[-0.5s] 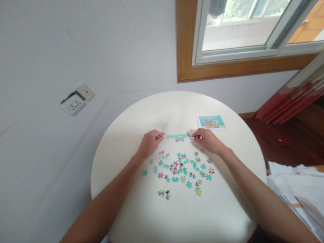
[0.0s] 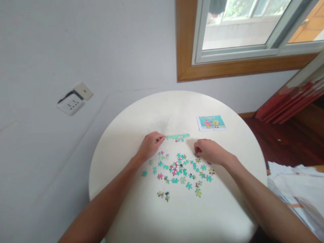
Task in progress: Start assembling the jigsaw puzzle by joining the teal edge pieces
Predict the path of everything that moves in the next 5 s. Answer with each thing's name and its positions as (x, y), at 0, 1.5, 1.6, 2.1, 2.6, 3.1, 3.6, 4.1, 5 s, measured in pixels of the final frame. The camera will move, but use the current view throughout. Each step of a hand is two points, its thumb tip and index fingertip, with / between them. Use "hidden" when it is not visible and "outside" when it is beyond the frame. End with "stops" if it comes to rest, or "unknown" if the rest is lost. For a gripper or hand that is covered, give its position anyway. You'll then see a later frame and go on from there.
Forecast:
teal puzzle piece with dark pink markings: (196, 153) (190, 150) (189, 150) (183, 148) (191, 151) (191, 154) stops
left hand: (165, 138)/(166, 138) (175, 151)/(177, 151) (175, 151)/(178, 152) (181, 154)/(183, 149) (166, 140)/(168, 141) (166, 140)/(168, 141) (167, 140)/(169, 141) (164, 141)/(165, 141) (161, 152)/(161, 151)
right hand: (199, 155)/(198, 155) (194, 151)/(191, 151) (193, 152)/(192, 151) (185, 148)/(186, 150) (193, 151)/(192, 152) (193, 154)/(192, 154) (195, 153)/(191, 155) (194, 147)/(191, 149) (192, 143)/(191, 146)

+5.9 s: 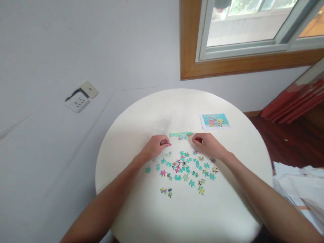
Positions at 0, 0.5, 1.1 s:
left hand: (170, 145)/(169, 146) (172, 148)/(172, 146) (181, 160)/(185, 159)

